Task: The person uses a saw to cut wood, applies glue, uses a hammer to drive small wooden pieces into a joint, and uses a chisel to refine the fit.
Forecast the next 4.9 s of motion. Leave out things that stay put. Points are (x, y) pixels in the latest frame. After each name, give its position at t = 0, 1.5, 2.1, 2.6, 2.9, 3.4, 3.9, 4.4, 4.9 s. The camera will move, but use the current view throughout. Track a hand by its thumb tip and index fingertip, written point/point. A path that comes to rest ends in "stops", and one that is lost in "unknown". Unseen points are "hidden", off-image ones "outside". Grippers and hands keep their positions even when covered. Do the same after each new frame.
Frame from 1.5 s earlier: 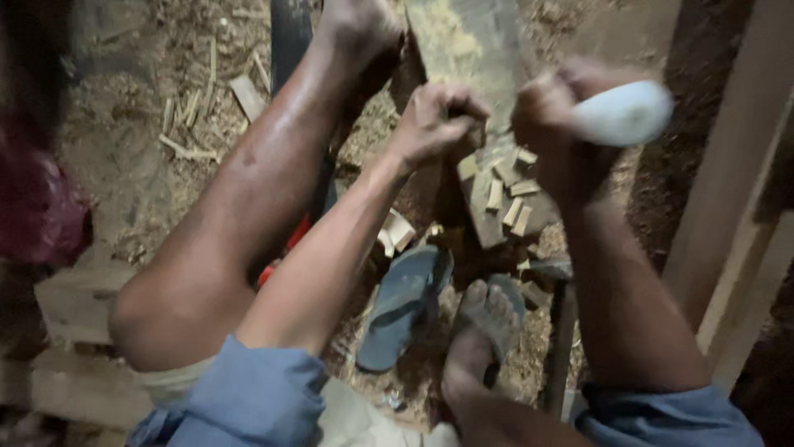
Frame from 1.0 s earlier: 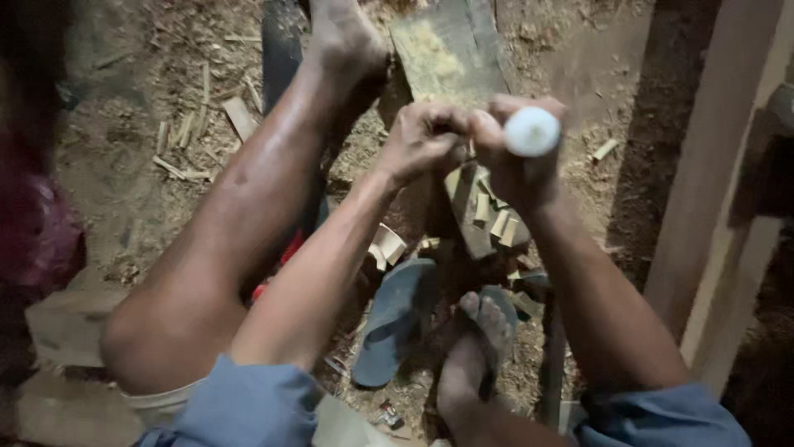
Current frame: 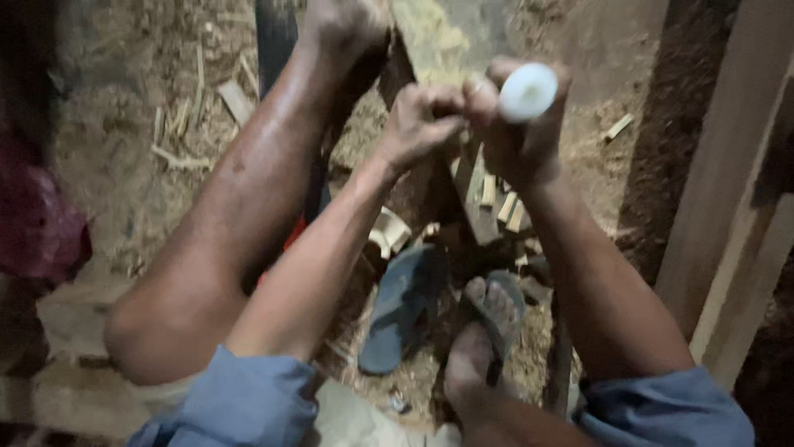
chisel with white handle and green blade: (506, 109) (537, 103) (517, 125) (502, 203) (491, 242) (500, 232) (481, 139) (474, 125) (457, 134)
thin bamboo peg: hidden hidden hidden (470, 128) (468, 106) (451, 158) (432, 188) (434, 201) (415, 204)
left hand: (466, 116)/(471, 113) (474, 112)/(482, 105) (469, 124)/(479, 113) (463, 118)/(473, 106) (461, 94)/(462, 82) (440, 153)/(441, 135) (420, 173)/(418, 159) (417, 193)/(418, 166) (403, 195)/(399, 173)
right hand: (495, 71)/(508, 109) (513, 89)/(527, 97) (497, 107)/(520, 115) (454, 197)/(472, 199) (454, 261)/(465, 245) (477, 251)/(475, 232) (465, 176)/(467, 141) (476, 182)/(470, 136) (465, 209)/(456, 147)

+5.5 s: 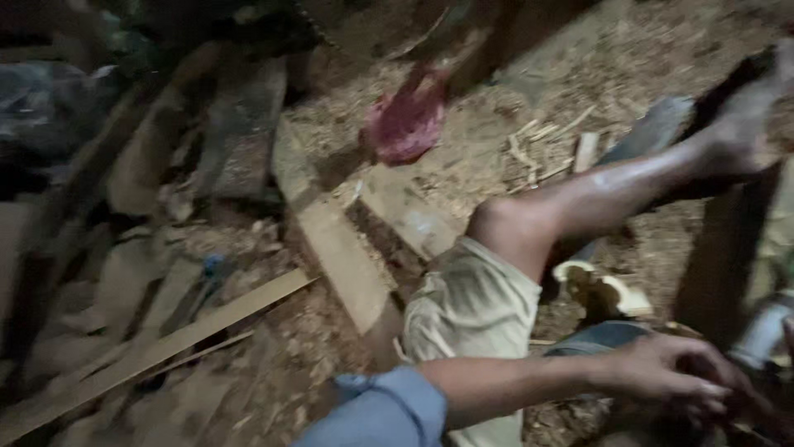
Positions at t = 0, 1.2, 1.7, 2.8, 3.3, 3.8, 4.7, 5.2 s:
thin bamboo peg: hidden (660, 432) (631, 413) hidden hidden hidden hidden hidden
left hand: (715, 391)/(719, 382) (647, 429)/(659, 422) (621, 406)/(631, 400) outside outside outside outside outside
right hand: (598, 297)/(610, 266) outside outside outside outside outside outside outside

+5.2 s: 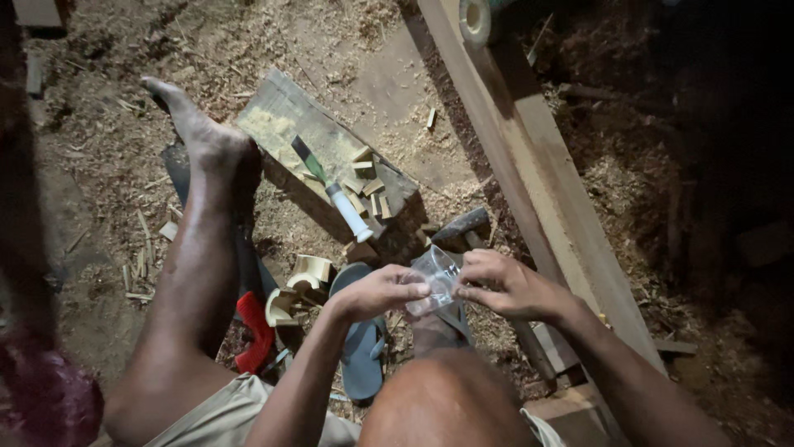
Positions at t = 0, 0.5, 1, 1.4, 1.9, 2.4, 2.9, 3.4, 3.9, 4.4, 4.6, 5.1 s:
clear plastic cup: (433, 279) (442, 280) (441, 291) (456, 291) (617, 160) (575, 165) stops
bunch of small bamboo pieces: (368, 186) (368, 186) (368, 186) (368, 186) (368, 186) (368, 186) (368, 186) (344, 194) (365, 226) (387, 257) hidden hidden
small bamboo block: hidden hidden hidden hidden hidden hidden hidden hidden hidden hidden (382, 221) (341, 230)
left hand: (425, 291)/(436, 292) (438, 302)/(436, 253) (445, 301)/(438, 259) (453, 298)/(455, 257) (431, 297)/(421, 247) (380, 285)/(376, 265) (332, 208)/(327, 206) (294, 194)/(285, 181) (291, 195)/(284, 194) (291, 196)/(285, 195) (294, 202)/(288, 196) (337, 242)/(335, 225)
right hand: (462, 297)/(459, 291) (475, 298)/(463, 275) (495, 259)/(485, 235) (477, 279)/(478, 259) (650, 153)/(649, 146) (615, 148)/(622, 140) (383, 240)/(386, 224) (360, 187)/(349, 160) (342, 204)/(324, 188) (391, 245)/(374, 231) (388, 225)/(383, 204) (350, 234)/(349, 224)

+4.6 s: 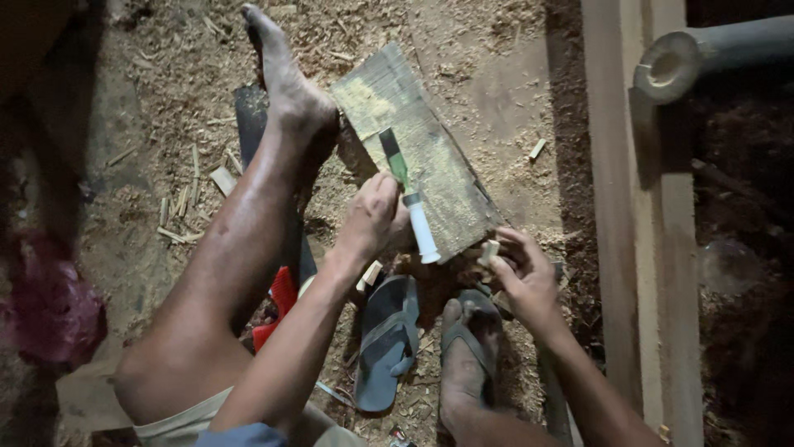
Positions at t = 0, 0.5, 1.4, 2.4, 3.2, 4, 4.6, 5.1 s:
chisel with white handle and green blade: (411, 197) (411, 197) (517, 203) (477, 158) (471, 162) (471, 165) (464, 174) (469, 177)
small bamboo block: (489, 253) (444, 251) (410, 218) (438, 200) stops
left hand: (400, 198)/(396, 191) (440, 267)/(441, 245) (426, 218)/(420, 205) (436, 201)/(440, 194) stops
right hand: (495, 261)/(496, 235) (452, 257)/(451, 245) (513, 193)/(535, 179) (472, 126)/(494, 121) (453, 140)/(475, 127) (454, 145)/(476, 131) (443, 154)/(460, 148) (449, 154)/(466, 152)

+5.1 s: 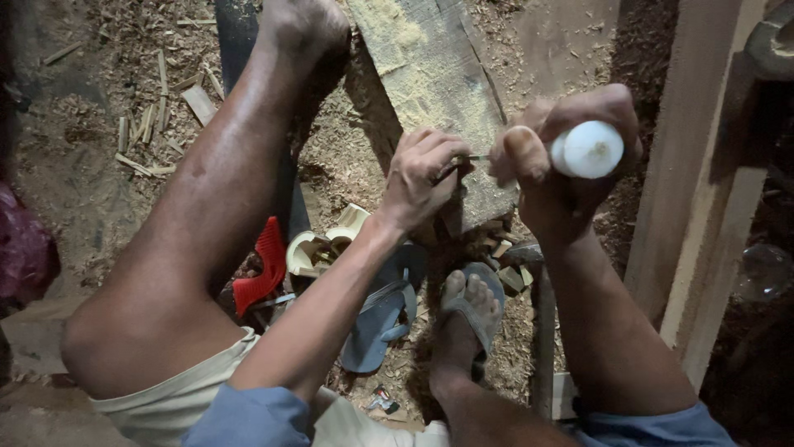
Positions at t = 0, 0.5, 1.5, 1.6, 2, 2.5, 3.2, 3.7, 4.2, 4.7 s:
chisel with white handle and green blade: (536, 154) (591, 187) (528, 205) (538, 201) (522, 187) (526, 191) (567, 187) (554, 184) (543, 184) (569, 193)
small bamboo block: (464, 164) (483, 151) hidden hidden hidden hidden (467, 170) (470, 174) (472, 173) (487, 168)
left hand: (463, 160)/(467, 150) (475, 158)/(476, 140) (466, 162)/(478, 145) (478, 167)/(486, 153) (465, 175)/(471, 163) (480, 168)/(487, 156) (467, 172)/(470, 140) (471, 177)/(475, 164) (469, 178)/(474, 166) (483, 166)/(485, 161)
right hand: (528, 124)/(549, 124) (518, 145)/(549, 154) (508, 162)/(519, 185) (512, 169)/(521, 191) (577, 173)/(589, 199) (551, 139)/(561, 157) (571, 159)/(594, 171) (549, 153)/(565, 185) (526, 152)/(549, 163) (562, 159)/(583, 184)

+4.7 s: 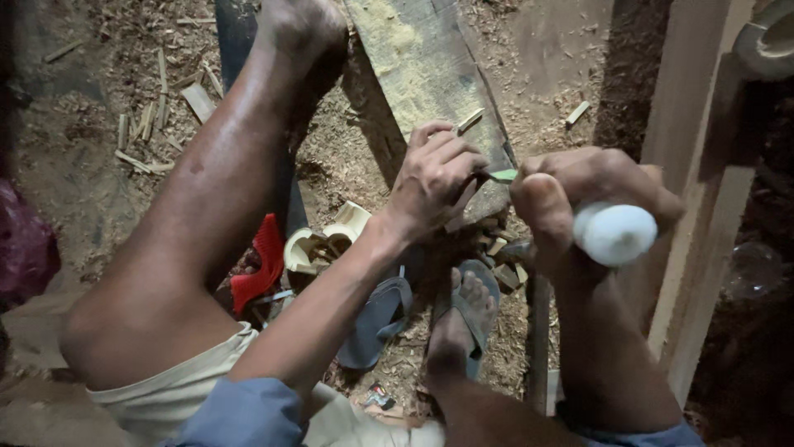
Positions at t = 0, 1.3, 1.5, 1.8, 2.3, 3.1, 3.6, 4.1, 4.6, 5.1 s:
chisel with white handle and green blade: (552, 199) (518, 224) (505, 232) (504, 211) (526, 181) (599, 204) (567, 208) (557, 213) (577, 199) (508, 175)
left hand: (475, 176)/(477, 171) (454, 187)/(457, 181) (462, 164)/(465, 154) (460, 198)/(456, 193) (474, 188)/(473, 181) (468, 133)/(474, 130) (461, 167)/(470, 155) (456, 172)/(468, 156) (465, 170)/(477, 163) (461, 161)/(466, 155)
right hand: (545, 168)/(565, 191) (503, 162)/(513, 176) (504, 168)/(514, 182) (513, 181)/(520, 197) (511, 169)/(536, 162) (638, 177)/(650, 197) (585, 190)/(589, 206) (573, 198)/(580, 210) (605, 189)/(610, 189) (497, 154)/(505, 168)

